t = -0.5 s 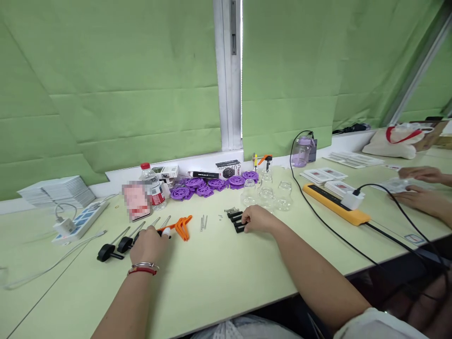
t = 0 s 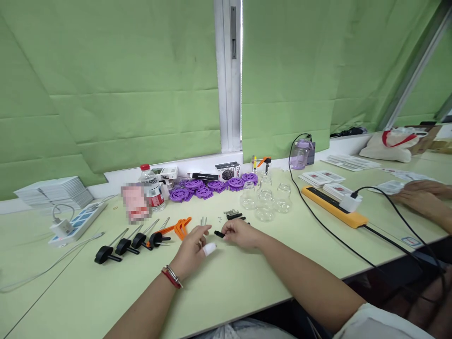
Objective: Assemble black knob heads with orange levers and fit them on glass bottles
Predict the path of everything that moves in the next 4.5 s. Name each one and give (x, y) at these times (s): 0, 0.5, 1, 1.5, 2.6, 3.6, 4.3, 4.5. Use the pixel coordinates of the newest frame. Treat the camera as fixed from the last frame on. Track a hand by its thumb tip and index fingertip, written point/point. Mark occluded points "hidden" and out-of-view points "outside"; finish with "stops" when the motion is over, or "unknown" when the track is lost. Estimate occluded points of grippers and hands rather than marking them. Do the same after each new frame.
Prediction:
black plastic tube: (220, 234) (208, 244) (205, 245) (205, 245) (204, 247) (207, 242) stops
small metal spring: hidden hidden hidden (226, 211) (220, 241) (227, 244) (231, 235) (231, 240)
left hand: (212, 242)/(211, 229) (209, 238)/(208, 238) (208, 240)/(208, 238) (208, 241)/(207, 240) (207, 241)/(207, 241) (213, 248)/(209, 242) stops
right hand: (225, 240)/(222, 238) (234, 207)/(227, 207) (236, 210)/(231, 212) (235, 211)/(227, 211) (228, 241)/(225, 244) (228, 246)/(225, 246) (230, 240)/(228, 234) (232, 244)/(229, 240)

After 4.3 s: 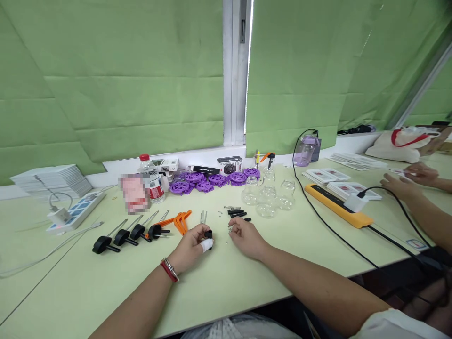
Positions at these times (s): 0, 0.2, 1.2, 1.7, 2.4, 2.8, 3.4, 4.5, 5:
black plastic tube: (208, 234) (209, 236) (211, 237) (210, 236) (211, 237) (210, 239) (209, 243) (198, 247) hidden
black plastic tube: (246, 219) (246, 219) (246, 219) (246, 219) (246, 219) (246, 219) (246, 219) (240, 221) (218, 240)
small metal spring: (231, 230) (231, 235) (222, 227) (224, 227) (214, 229) (212, 233) hidden hidden hidden
left hand: (215, 241)/(212, 237) (215, 242)/(212, 238) (217, 244)/(215, 239) (216, 244)/(214, 239) (217, 244)/(217, 238) (218, 244)/(219, 238) (212, 242)/(212, 228) (192, 241)/(198, 237) (217, 246)/(223, 238)
right hand: (230, 235)/(228, 229) (232, 239)/(229, 235) (222, 230)/(217, 232) (223, 231)/(220, 230) (217, 230)/(212, 224) (216, 234)/(211, 234) (214, 241)/(205, 233) (247, 225)/(241, 222) (225, 246)/(221, 245)

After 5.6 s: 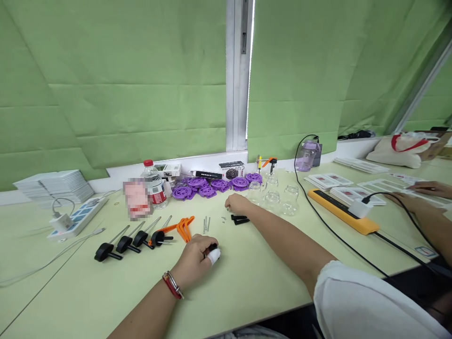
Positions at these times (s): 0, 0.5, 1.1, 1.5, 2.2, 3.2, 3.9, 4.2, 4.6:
small metal spring: hidden hidden (225, 209) (228, 235) (229, 243) (231, 244) (220, 240) (221, 238) (232, 244)
right hand: (232, 210)/(227, 210) (231, 210)/(225, 210) (224, 210)/(220, 209) (228, 233)/(225, 230) (233, 243)/(228, 242) (231, 246)/(228, 246) (223, 243)/(217, 245) (224, 239)/(219, 241) (234, 246)/(230, 244)

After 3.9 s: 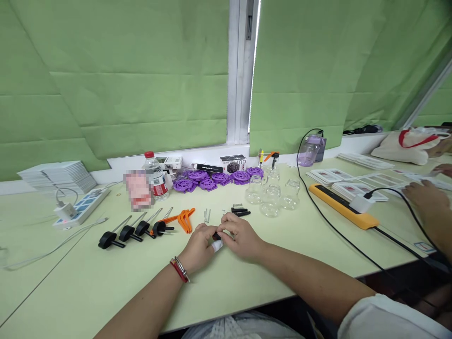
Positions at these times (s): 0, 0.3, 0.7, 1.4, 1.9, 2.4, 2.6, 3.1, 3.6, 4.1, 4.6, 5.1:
black plastic tube: (216, 235) (216, 236) (217, 236) (217, 237) (217, 235) (216, 245) (209, 248) (215, 245) stops
black plastic tube: (243, 214) (243, 214) (243, 214) (243, 214) (243, 214) (243, 214) (243, 214) (242, 214) (241, 214) (240, 219) (240, 218) (234, 222)
small metal spring: (220, 231) (221, 229) (231, 235) (220, 228) hidden hidden hidden hidden hidden hidden hidden hidden
left hand: (219, 241)/(221, 242) (219, 241)/(222, 241) (220, 243)/(222, 242) (220, 242)/(221, 244) (219, 241)/(224, 239) (206, 261)/(210, 235) (207, 258)/(212, 238) (209, 258)/(211, 233) (214, 257)/(214, 232) (215, 265)/(214, 228) (210, 255)/(207, 228) (219, 256)/(219, 230)
right hand: (222, 234)/(217, 235) (223, 230)/(218, 231) (233, 237)/(229, 235) (223, 231)/(217, 228) (220, 239)/(218, 237) (211, 235)/(213, 232) (205, 238)/(207, 236) (233, 218)/(231, 215) (244, 219)/(241, 214) (243, 221)/(242, 219) (242, 221)/(242, 219) (239, 224)/(238, 224)

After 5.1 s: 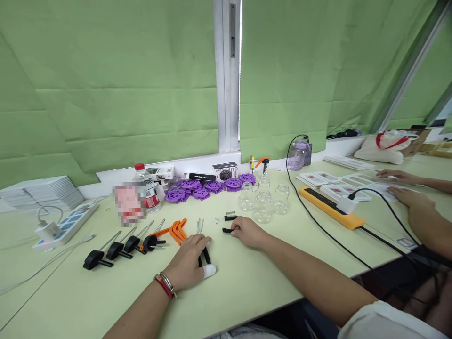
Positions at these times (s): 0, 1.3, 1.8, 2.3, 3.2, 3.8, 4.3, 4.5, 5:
black plastic tube: (227, 231) (209, 243) stops
small metal spring: hidden hidden hidden (243, 222) (223, 242) (223, 241) (227, 237) (226, 240) (225, 245)
left hand: (213, 268)/(212, 241) (218, 248)/(215, 251) (216, 246)/(214, 251) (215, 247)/(215, 250) (215, 248)/(217, 247) (215, 248)/(218, 244) (215, 248)/(216, 248) stops
right hand: (233, 233)/(232, 232) (230, 212)/(224, 213) (237, 213)/(231, 214) (251, 230)/(245, 229) (227, 246)/(222, 243) (225, 244)/(223, 238) (229, 242)/(227, 239) (227, 243)/(224, 242) (224, 248)/(220, 251)

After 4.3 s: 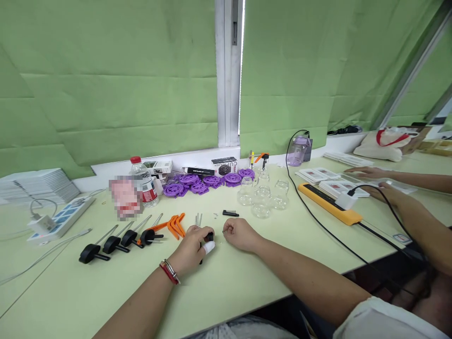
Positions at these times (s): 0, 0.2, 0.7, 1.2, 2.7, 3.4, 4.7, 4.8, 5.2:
black plastic tube: (209, 236) (208, 237) (208, 238) (208, 238) (209, 239) (207, 239) (208, 247) (208, 247) (207, 255)
black plastic tube: (230, 214) (230, 214) (230, 214) (230, 214) (230, 214) (230, 214) (228, 214) (228, 214) (217, 227)
small metal spring: (225, 232) (224, 235) (222, 240) (222, 240) (218, 220) (211, 235) hidden hidden hidden
left hand: (212, 243)/(214, 242) (213, 243)/(214, 243) (213, 244)/(214, 245) (213, 244)/(214, 246) (214, 245)/(211, 249) (214, 243)/(214, 244) (212, 266)/(213, 240) (212, 266)/(213, 240) (211, 242)/(210, 219)
right hand: (227, 236)/(224, 234) (225, 237)/(222, 236) (222, 243)/(217, 245) (221, 241)/(220, 243) (222, 226)/(216, 223) (214, 241)/(210, 241) (234, 217)/(235, 213) (234, 218)/(234, 215) (225, 230)/(223, 228)

